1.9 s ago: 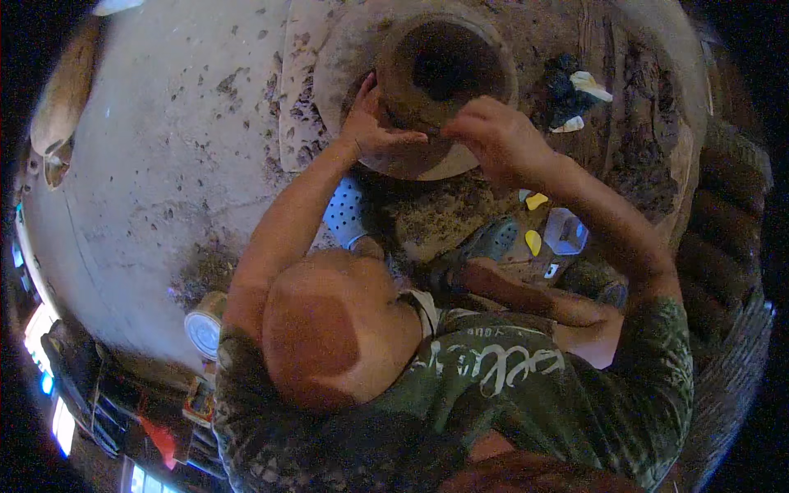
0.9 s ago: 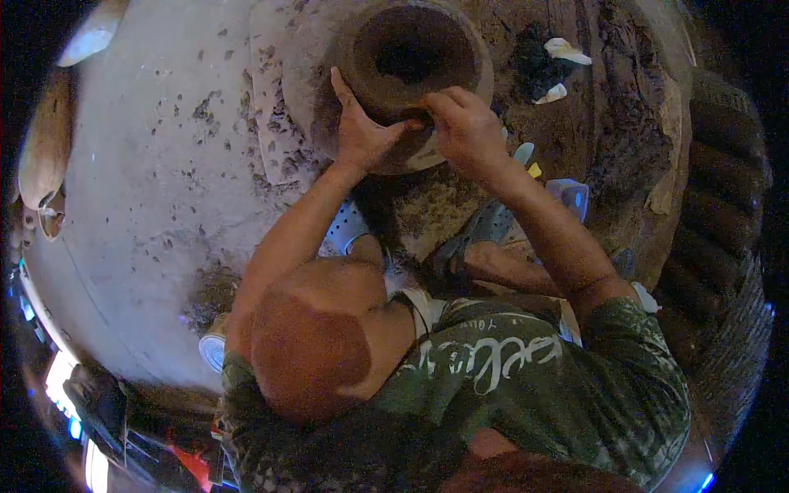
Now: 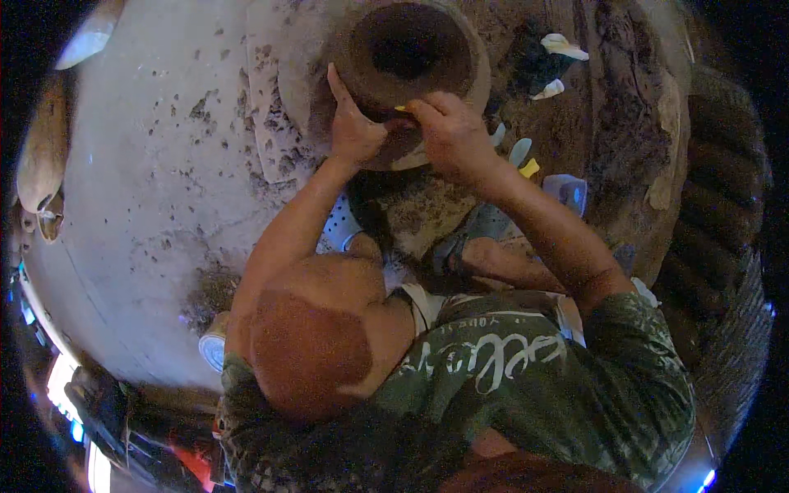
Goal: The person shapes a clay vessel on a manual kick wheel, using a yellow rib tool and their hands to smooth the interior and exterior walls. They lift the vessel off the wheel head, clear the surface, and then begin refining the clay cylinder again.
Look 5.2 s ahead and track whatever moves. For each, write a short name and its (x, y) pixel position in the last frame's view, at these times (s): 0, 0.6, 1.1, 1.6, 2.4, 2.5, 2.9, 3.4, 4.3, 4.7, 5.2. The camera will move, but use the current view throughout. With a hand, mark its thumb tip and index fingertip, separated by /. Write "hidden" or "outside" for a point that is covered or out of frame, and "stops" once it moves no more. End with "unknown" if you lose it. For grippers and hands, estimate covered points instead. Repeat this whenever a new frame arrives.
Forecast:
flared clay vessel: (404, 59) (403, 61) (406, 67) (401, 63) (393, 70) (392, 69) (394, 71) (394, 70) (403, 64) (393, 67) (392, 69)
long yellow rib tool: (404, 108) (414, 95) (404, 82) (393, 68) (357, 92) (362, 97) (348, 36) (339, 60) hidden hidden hidden
left hand: (411, 120)/(324, 64) (398, 129)/(366, 72) (405, 115)/(377, 70) (349, 89)/(342, 68) (316, 63)/(339, 51) (313, 63)/(338, 50) (313, 61)/(333, 48) (318, 60)/(344, 52) (359, 69)/(327, 42) (328, 87)/(316, 73) (312, 67)/(340, 65)
right hand: (413, 144)/(409, 108) (425, 120)/(412, 97) (364, 80)/(346, 78) (411, 81)/(396, 69) (375, 81)/(362, 76) (377, 82)/(364, 78) (364, 45)/(348, 34) (352, 65)/(344, 58) (433, 196)/(418, 182) (375, 31)/(353, 18) (381, 109)/(358, 109)

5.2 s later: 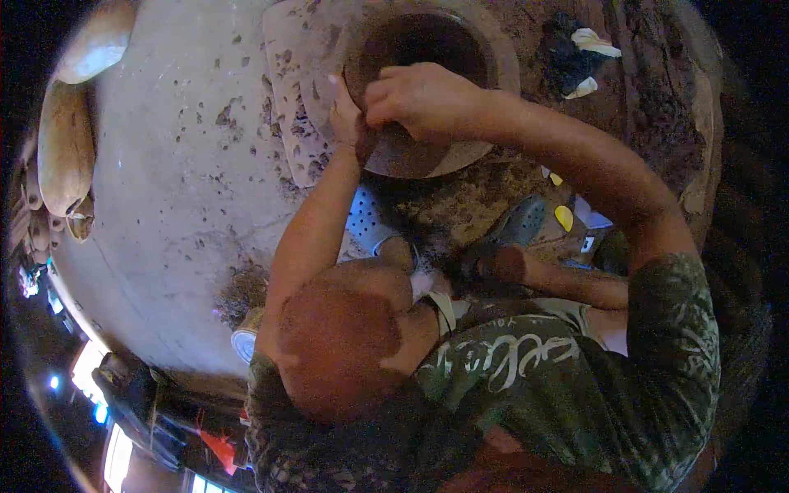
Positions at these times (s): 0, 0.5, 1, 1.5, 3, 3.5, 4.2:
long yellow rib tool: hidden (419, 115) (353, 60) (400, 123) hidden (383, 35) (359, 77)
left hand: (333, 77)/(364, 71) (332, 74)/(347, 67) (337, 80)/(351, 61) (320, 48)/(336, 43) (313, 67)/(321, 61) (318, 72)/(343, 57) (328, 54)/(349, 51)
right hand: (406, 119)/(382, 120) (441, 126)/(426, 111) (373, 62)/(360, 56) (418, 109)/(404, 113) (511, 167)/(496, 156) (390, 41)/(387, 28) (372, 74)/(363, 71)

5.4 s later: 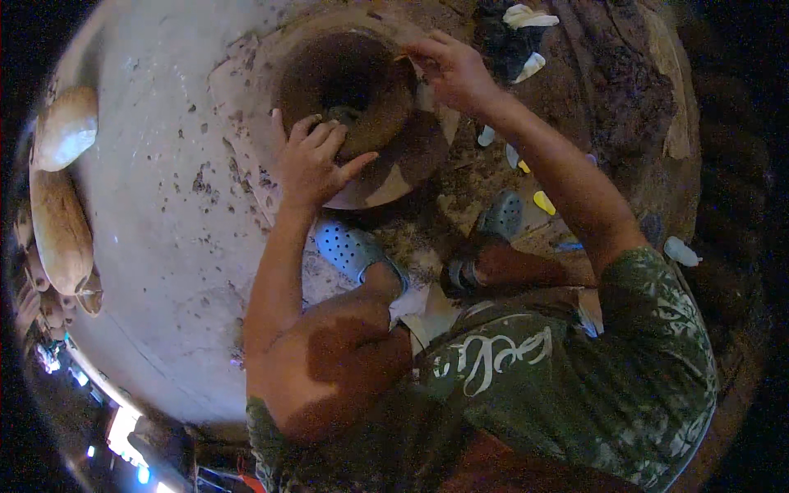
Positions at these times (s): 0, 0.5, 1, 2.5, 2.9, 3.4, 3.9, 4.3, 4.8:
flared clay vessel: (346, 95) (338, 101) (337, 103) (342, 111) (351, 109) (345, 108) (336, 111) (353, 108) (343, 110)
long yellow rib tool: (402, 58) (391, 144) (401, 111) (402, 150) (429, 108) (432, 144) (422, 159) (446, 95) (410, 128)
left hand: (370, 155)/(342, 129) (393, 155)/(362, 117) (371, 164)/(341, 134) (396, 159)/(368, 129) (404, 144)/(376, 114) (403, 135)/(374, 94) (401, 127)/(371, 101) (419, 184)/(417, 151) (392, 156)/(375, 124)
right hand: (416, 60)/(404, 50) (420, 140)/(403, 126) (421, 123)/(404, 102) (424, 150)/(409, 137) (428, 121)/(417, 104) (426, 128)/(425, 122) (407, 123)/(402, 122) (439, 104)/(437, 87) (420, 143)/(408, 119)

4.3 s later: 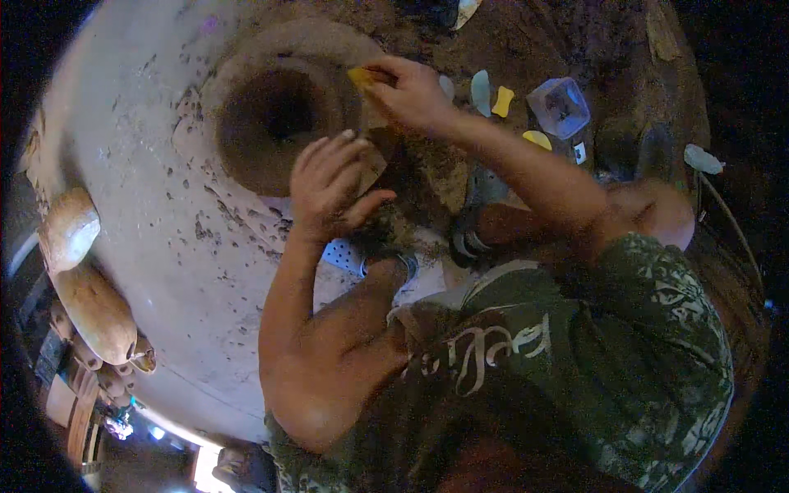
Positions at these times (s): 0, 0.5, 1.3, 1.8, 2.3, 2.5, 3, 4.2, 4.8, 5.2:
flared clay vessel: (281, 128) (286, 127) (295, 119) (292, 114) (288, 109) stops
long yellow rib tool: (364, 78) (339, 125) (339, 118) (339, 114) (333, 84) (327, 143) (348, 72) (407, 174) stops
left hand: (372, 173)/(358, 142) (349, 151)/(322, 127) (319, 181)/(286, 152) (358, 150)/(316, 132) (318, 164)/(291, 140) (323, 161)/(293, 139) (323, 159)/(295, 139) (273, 145)/(236, 126) (270, 145)/(231, 121) (265, 142)/(221, 119)
right hand: (371, 85)/(365, 68) (366, 130)/(342, 114) (300, 51)/(290, 55) (368, 107)/(342, 102) (359, 81)/(337, 72) (358, 141)/(336, 135) (357, 80)/(348, 66) (373, 98)/(349, 99) (370, 107)/(345, 107) (372, 99)/(367, 86)

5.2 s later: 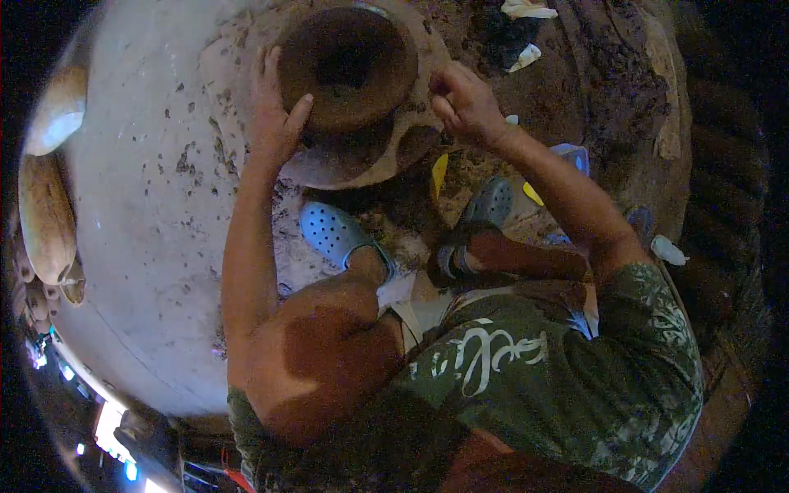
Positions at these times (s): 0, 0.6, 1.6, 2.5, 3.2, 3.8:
left hand: (310, 91)/(281, 46) (303, 89)/(274, 69) (292, 53)/(273, 50) (319, 132)/(300, 106) (349, 142)/(314, 114) (399, 184)/(391, 151)
right hand: (431, 97)/(433, 83) (438, 92)/(439, 99) (452, 198)/(440, 179) (416, 89)/(421, 53) (349, 79)/(347, 75) (444, 35)/(450, 25)

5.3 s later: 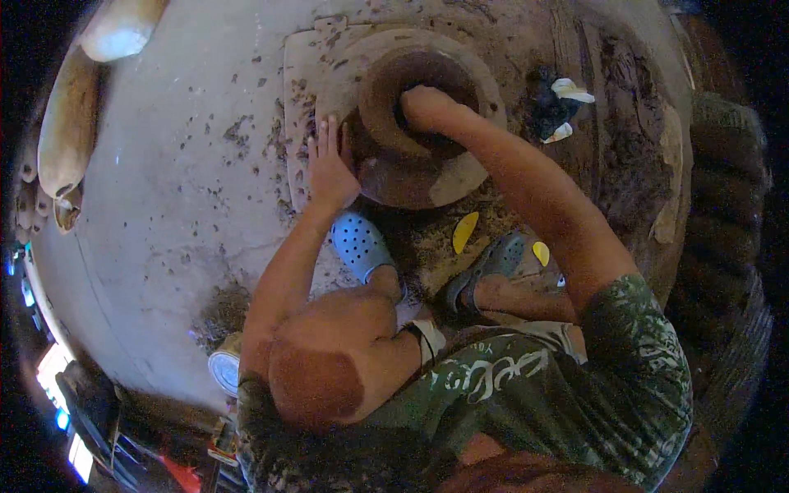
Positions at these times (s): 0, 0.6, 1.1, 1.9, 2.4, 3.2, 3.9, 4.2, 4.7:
flared clay vessel: (419, 104) (422, 108) (409, 106) (418, 118) (417, 116) (286, 157) (288, 149) (280, 139) (296, 132)
left hand: (375, 156)/(342, 119) (352, 93)/(343, 88) (373, 69)/(365, 54) (382, 121)/(366, 113) (384, 129)/(373, 112) (271, 209)/(274, 182) (259, 210)/(285, 184) (271, 196)/(281, 174) (284, 196)/(288, 182)
right hand: (414, 113)/(414, 110) (514, 161)/(514, 150) (577, 268)/(578, 262) (619, 191)/(621, 192) (552, 137)/(549, 129) (335, 235)/(313, 210) (346, 248)/(324, 217) (447, 179)/(447, 139) (383, 238)/(358, 211)

